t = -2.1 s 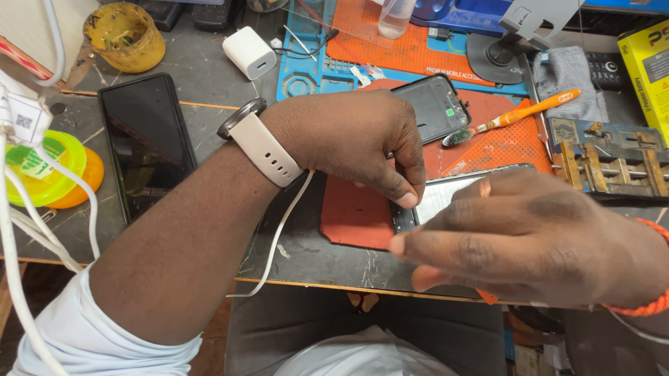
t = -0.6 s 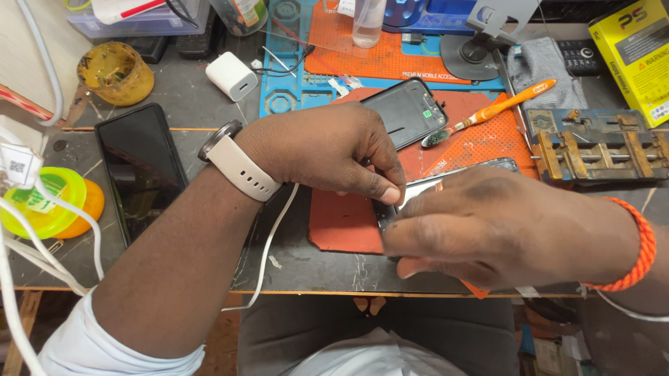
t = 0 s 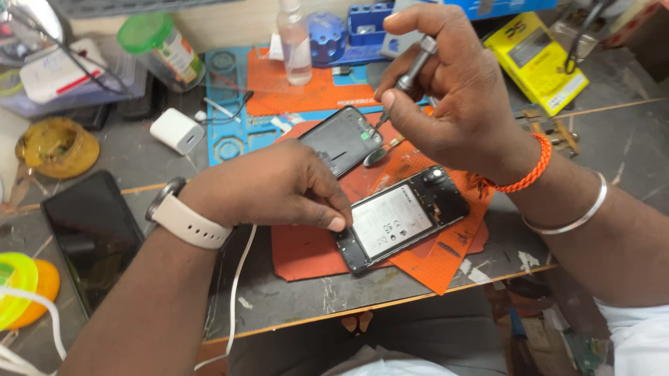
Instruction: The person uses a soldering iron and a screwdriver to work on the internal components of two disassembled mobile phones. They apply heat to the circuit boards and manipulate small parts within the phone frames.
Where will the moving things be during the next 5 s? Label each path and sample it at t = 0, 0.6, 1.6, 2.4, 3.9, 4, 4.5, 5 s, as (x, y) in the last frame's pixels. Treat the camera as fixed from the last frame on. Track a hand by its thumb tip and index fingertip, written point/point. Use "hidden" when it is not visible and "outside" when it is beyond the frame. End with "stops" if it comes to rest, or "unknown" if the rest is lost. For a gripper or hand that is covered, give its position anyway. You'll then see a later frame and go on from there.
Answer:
silver precision screwdriver: (410, 75) (456, 53) (405, 116) (404, 114) (327, 201) (320, 203) (316, 204) (314, 199)
left hand: (338, 230)/(347, 220) (338, 158)/(336, 143) (352, 158)/(336, 148) (350, 153)/(335, 143) (308, 125)/(283, 128) stops
right hand: (392, 99)/(404, 38) (434, 76)/(453, 17) (395, 137)/(414, 103) (393, 131)/(418, 99) (339, 228)/(302, 162) (335, 228)/(295, 168) (316, 227)/(281, 180) (321, 221)/(286, 174)

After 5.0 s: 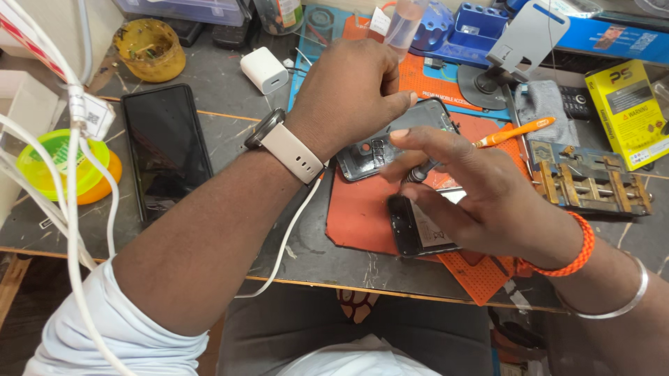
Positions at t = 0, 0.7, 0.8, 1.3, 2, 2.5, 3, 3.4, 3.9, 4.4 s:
silver precision screwdriver: (420, 171) (419, 177) (418, 175) (422, 169) (424, 175) (513, 94) (552, 96) (542, 96) stops
opened black phone with white battery: (444, 223) (444, 223) (444, 223) (444, 223) (444, 223) (444, 223) (471, 225) (463, 231) (426, 227) (429, 226)
left hand: (407, 101)/(382, 95) (406, 105)/(380, 99) (408, 106)/(382, 98) (410, 108)/(383, 99) (409, 108)/(380, 102) (462, 141)/(432, 120) (472, 267)/(489, 193) (493, 247)/(494, 189) (445, 234)/(433, 197) (408, 102)/(391, 93)
right hand: (407, 196)/(401, 139) (406, 206)/(406, 141) (406, 205)/(406, 141) (406, 201)/(408, 138) (416, 195)/(416, 138) (497, 107)/(494, 86) (508, 117)/(519, 88) (514, 113)/(528, 88) (487, 158)/(498, 144) (489, 164)/(498, 151)

